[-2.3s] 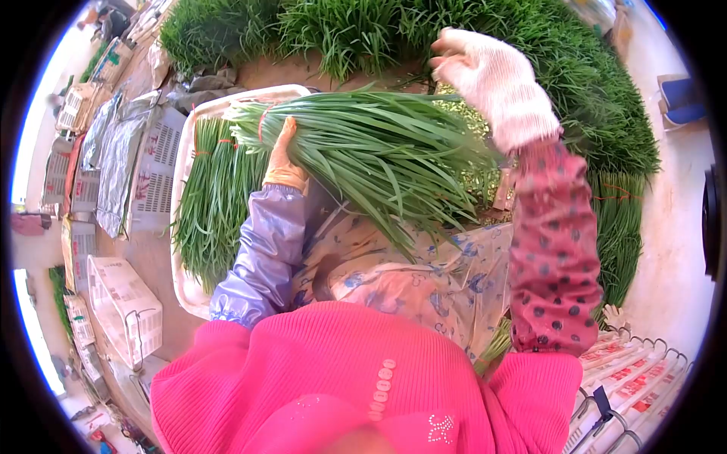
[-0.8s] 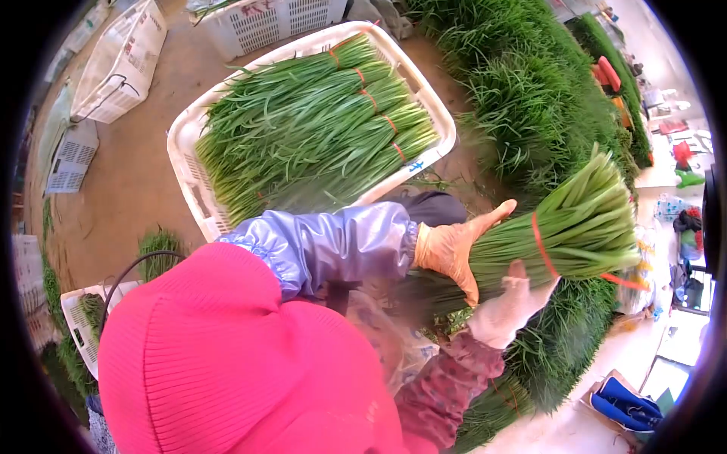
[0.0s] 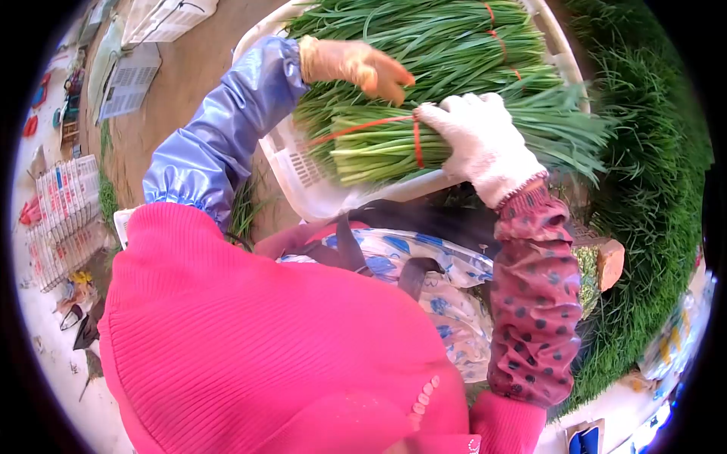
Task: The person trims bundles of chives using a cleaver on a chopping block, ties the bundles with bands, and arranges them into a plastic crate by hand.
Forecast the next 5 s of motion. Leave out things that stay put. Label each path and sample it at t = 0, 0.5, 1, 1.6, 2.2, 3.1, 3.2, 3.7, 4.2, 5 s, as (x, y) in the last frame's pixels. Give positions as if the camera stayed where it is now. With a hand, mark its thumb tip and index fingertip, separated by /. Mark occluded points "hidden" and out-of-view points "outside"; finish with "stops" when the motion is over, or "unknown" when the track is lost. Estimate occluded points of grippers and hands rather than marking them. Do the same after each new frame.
banded bundle of chives: (449, 136) (443, 108) (421, 122) (385, 141) (386, 93) hidden hidden hidden hidden hidden
banded bundle of chives: hidden hidden hidden hidden hidden (373, 356) (375, 354) (367, 359) (466, 415) (602, 266)
left hand: (368, 86)/(413, 79) (389, 68)/(406, 93) (346, 145)/(367, 135) (326, 190)/(346, 158) (410, 148)/(412, 114) (581, 165)/(586, 148) (587, 186)/(597, 174) (478, 384)/(491, 384) (463, 434)/(482, 418) (614, 289)/(618, 248)
right hand: (454, 153)/(428, 115) (466, 186)/(468, 181) (464, 137)/(461, 141) (456, 142)/(479, 134) (449, 93)/(456, 89) (359, 355)/(362, 365) (359, 349)/(364, 362) (355, 353)/(360, 367) (458, 430)/(468, 440) (425, 331)/(433, 327)

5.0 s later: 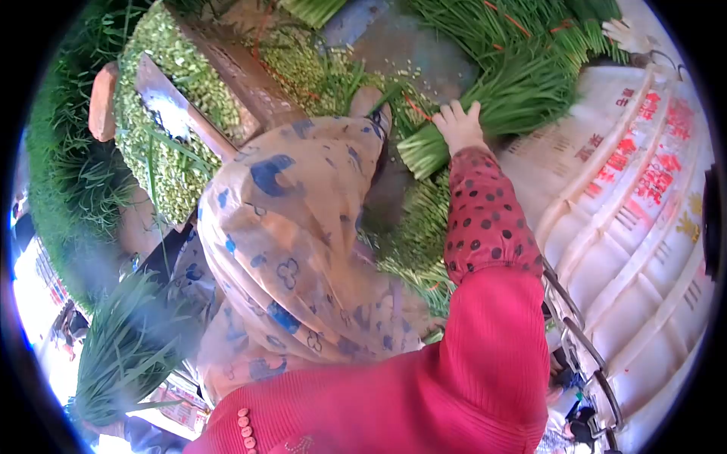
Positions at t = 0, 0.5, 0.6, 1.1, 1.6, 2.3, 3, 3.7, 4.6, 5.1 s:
banded bundle of chives: (119, 363) (109, 334) (108, 339) (129, 381) (150, 412) (153, 430) (210, 390) (224, 362) stops
banded bundle of chives: (447, 284) (447, 284) (455, 282) (416, 306) (156, 400) (123, 416) (201, 399) (223, 365) stops
left hand: (95, 339)/(97, 318) (87, 315)/(90, 296) (87, 313)/(90, 295) unknown
right hand: (445, 128)/(434, 114) (450, 298)/(473, 280) (459, 296)/(484, 274) unknown

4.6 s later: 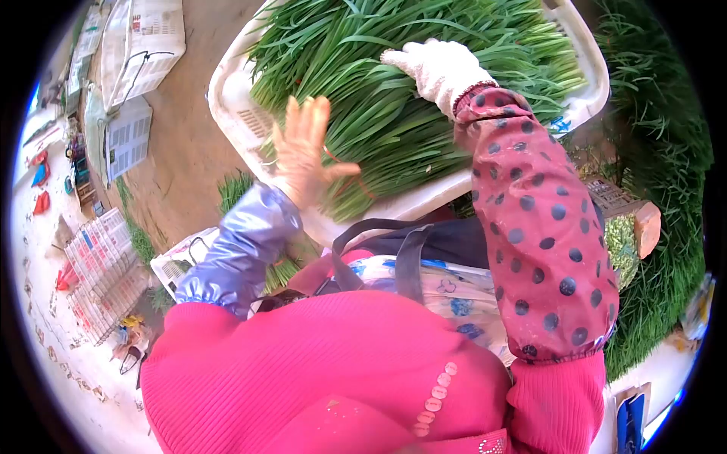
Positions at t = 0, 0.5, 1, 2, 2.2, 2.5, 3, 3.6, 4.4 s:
left hand: (354, 172)/(321, 99) (356, 173)/(333, 108) (353, 148)/(338, 101) (340, 145)/(300, 66) (389, 131)/(355, 30) (427, 77)/(394, 10) (372, 81)/(327, 8) (333, 175)/(319, 118) (316, 122)/(298, 92)
right hand: (423, 80)/(388, 55) (421, 151)/(433, 146) (364, 217)/(372, 213) (566, 132)/(565, 115) (419, 175)/(418, 171) (454, 112)/(453, 104) (476, 129)/(471, 121) (395, 158)/(382, 143) (395, 155)/(397, 143)

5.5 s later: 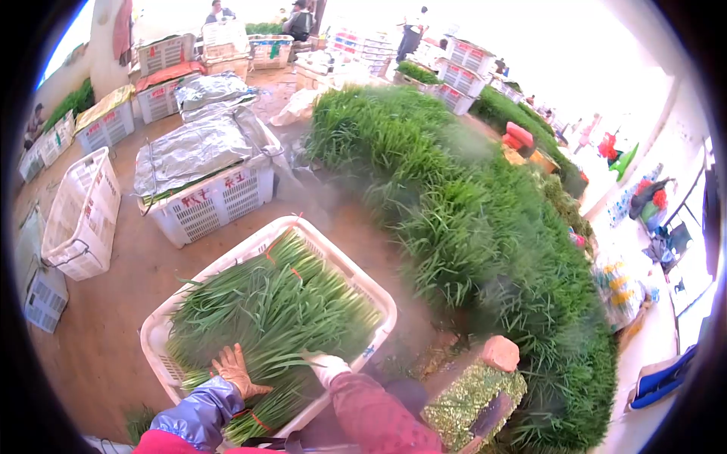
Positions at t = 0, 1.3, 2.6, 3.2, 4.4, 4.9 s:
banded bundle of chives: hidden outside (442, 404) (447, 398) (219, 315) (208, 327)
left hand: (273, 392)/(231, 345) (369, 309)/(372, 299) (482, 431)/(490, 441) (397, 366)/(426, 391) (210, 372)/(192, 310) (191, 370)/(182, 333)
right hand: (303, 354)/(312, 359) outside outside (499, 395)/(484, 381) (349, 366)/(346, 361) (341, 378)/(340, 372)

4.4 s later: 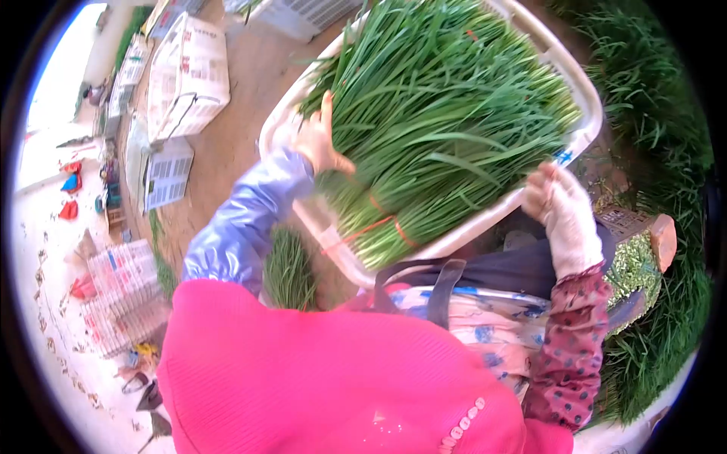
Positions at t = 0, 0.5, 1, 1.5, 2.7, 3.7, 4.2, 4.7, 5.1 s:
banded bundle of chives: (363, 96) (350, 114) (352, 113) (369, 106) (369, 106) (369, 106) (369, 106) (359, 111) (365, 118)
banded bundle of chives: hidden hidden hidden hidden (452, 380) (568, 439) (641, 303) (676, 151) outside
left hand: (347, 170)/(322, 93) (323, 171)/(314, 127) (326, 174)/(310, 130) (416, 114)/(392, 66) (608, 187)/(652, 204) (535, 417)/(606, 383) (640, 337)/(671, 282) (341, 155)/(311, 141) (347, 154)/(327, 134)
right hand: (548, 177)/(541, 167) (531, 191)/(527, 180) (525, 199)/(523, 187) (521, 200)/(522, 188) (445, 380)/(454, 390) (562, 429)/(572, 448) (590, 324)/(662, 284) unknown

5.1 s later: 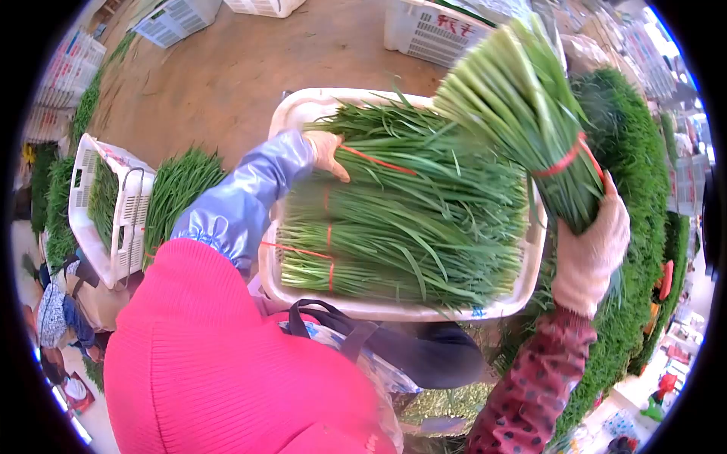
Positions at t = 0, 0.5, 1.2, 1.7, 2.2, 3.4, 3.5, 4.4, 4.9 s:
banded bundle of chives: (375, 161) (368, 185) (376, 180) stops
banded bundle of chives: (559, 165) (376, 132) (374, 134) (373, 138) (375, 136) (377, 133) (386, 136) (407, 144) (407, 144)
left hand: (343, 181)/(339, 144) (346, 198)/(341, 151) (329, 111)/(313, 69) (262, 75)/(255, 74) (303, 105)/(287, 102) (353, 145)/(358, 110) (402, 151)/(409, 111) (428, 160)/(429, 128) (338, 270)/(347, 263)
right hand: (576, 213)/(604, 170) (391, 148)/(383, 115) (392, 153)/(382, 121) (391, 151)/(383, 119) (393, 134)/(383, 117) (425, 150)/(443, 123) (423, 150)/(440, 124) (449, 220)/(464, 196) (389, 287)/(396, 278)

